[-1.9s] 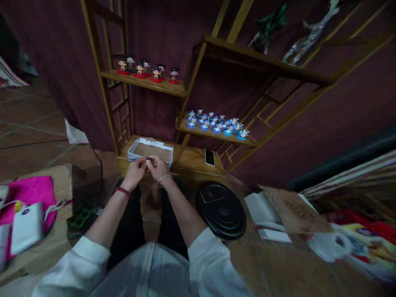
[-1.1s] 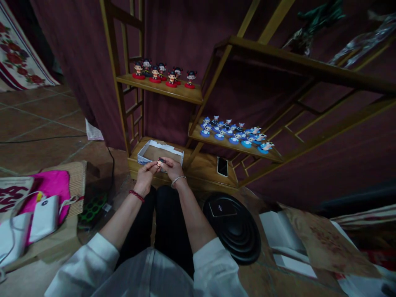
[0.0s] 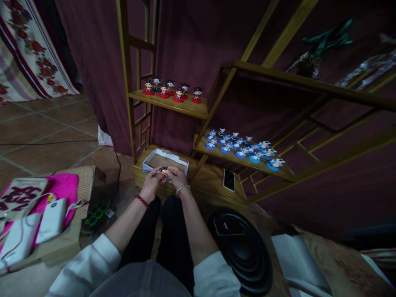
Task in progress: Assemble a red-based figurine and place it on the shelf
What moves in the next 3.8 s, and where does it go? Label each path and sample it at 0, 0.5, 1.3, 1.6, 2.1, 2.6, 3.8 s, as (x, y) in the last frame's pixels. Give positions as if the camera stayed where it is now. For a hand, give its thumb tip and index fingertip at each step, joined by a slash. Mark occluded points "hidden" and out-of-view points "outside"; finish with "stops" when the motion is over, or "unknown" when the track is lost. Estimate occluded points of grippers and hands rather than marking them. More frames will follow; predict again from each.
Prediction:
small black-haired figurine: (164, 172) (165, 171) (164, 172) (164, 171) (166, 170) (168, 171) (172, 171)

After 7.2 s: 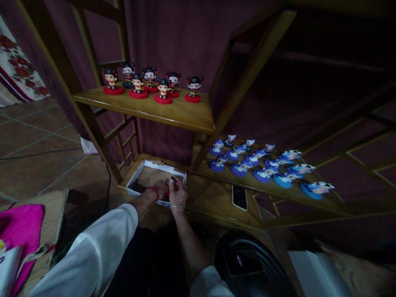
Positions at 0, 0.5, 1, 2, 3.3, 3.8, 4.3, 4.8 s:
small black-haired figurine: (173, 181) (173, 182) (174, 182) (171, 190) (160, 205) (155, 216) stops
round red figurine base: hidden hidden hidden (159, 190) (144, 211) (138, 223) (132, 229) (133, 229)
right hand: (172, 182)/(173, 179) (172, 182)/(173, 179) (172, 183)/(174, 179) (169, 192)/(171, 186) (159, 211)/(161, 202) (154, 222)/(157, 210) (152, 226)/(157, 213) (154, 227)/(157, 213)

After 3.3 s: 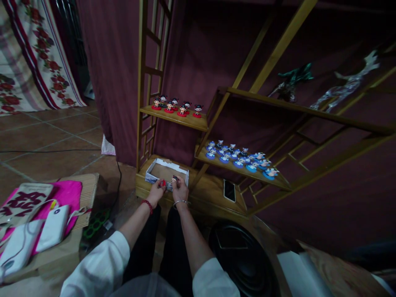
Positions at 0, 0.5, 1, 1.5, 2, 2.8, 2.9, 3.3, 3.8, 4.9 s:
small black-haired figurine: (175, 178) (173, 183) (172, 184) (173, 184) (173, 185) (170, 184) (168, 184) (166, 183) (169, 180) (171, 181)
left hand: (167, 187)/(165, 180) (163, 191)/(163, 184) (159, 192)/(159, 183) (160, 191)/(160, 183) (160, 190)/(160, 185) (162, 188)/(161, 188) (161, 188)/(161, 188) (159, 187)/(159, 186) (164, 189)/(166, 184) (161, 186)/(161, 185)
right hand: (174, 181)/(175, 177) (172, 185)/(173, 181) (171, 186)/(173, 182) (172, 187)/(173, 182) (173, 188)/(174, 184) (169, 186)/(170, 182) (168, 186)/(169, 182) (166, 184)/(167, 181) (168, 182)/(169, 178) (169, 181)/(171, 179)

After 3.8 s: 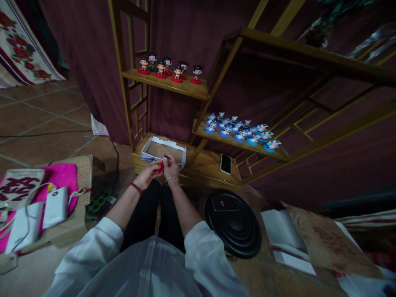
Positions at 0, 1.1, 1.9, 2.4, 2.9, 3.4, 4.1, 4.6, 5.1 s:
left hand: (161, 167)/(163, 162) (158, 164)/(158, 163) (158, 162)/(160, 161) (160, 161)/(160, 161) (159, 160)/(160, 161) stops

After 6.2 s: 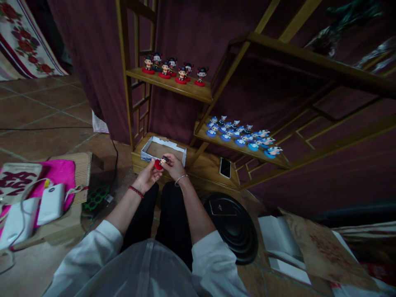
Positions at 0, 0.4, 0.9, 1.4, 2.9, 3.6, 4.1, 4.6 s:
left hand: (154, 160)/(161, 164) (154, 160)/(161, 164) (156, 160)/(160, 163) (156, 161)/(159, 163) stops

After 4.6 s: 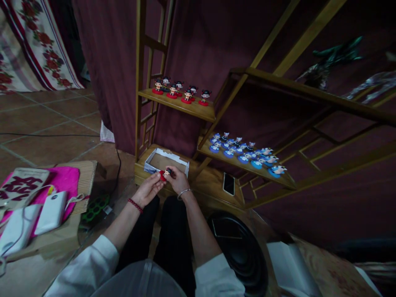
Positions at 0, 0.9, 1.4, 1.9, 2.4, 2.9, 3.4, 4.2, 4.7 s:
small black-haired figurine: (167, 172) (168, 169) (166, 160) (166, 155) (170, 151) (178, 137) (192, 115) (200, 96) (202, 101)
round red figurine base: (163, 176) (163, 173) (164, 165) (166, 160) (169, 156) (178, 142) (190, 122) (199, 103) (200, 107)
left hand: (162, 176)/(163, 174) (163, 174)/(163, 171) (162, 166)/(163, 163) (162, 161)/(163, 157) (166, 156)/(167, 152) (175, 142)/(171, 139) (181, 128)/(185, 118) (188, 111)/(200, 100) (193, 107)/(195, 105)
right hand: (165, 175)/(164, 168) (166, 173)/(164, 165) (166, 168)/(168, 156) (165, 164)/(166, 154) (167, 159)/(169, 151) (175, 146)/(178, 135) (188, 124)/(193, 112) (196, 106)/(200, 94) (198, 107)/(203, 101)

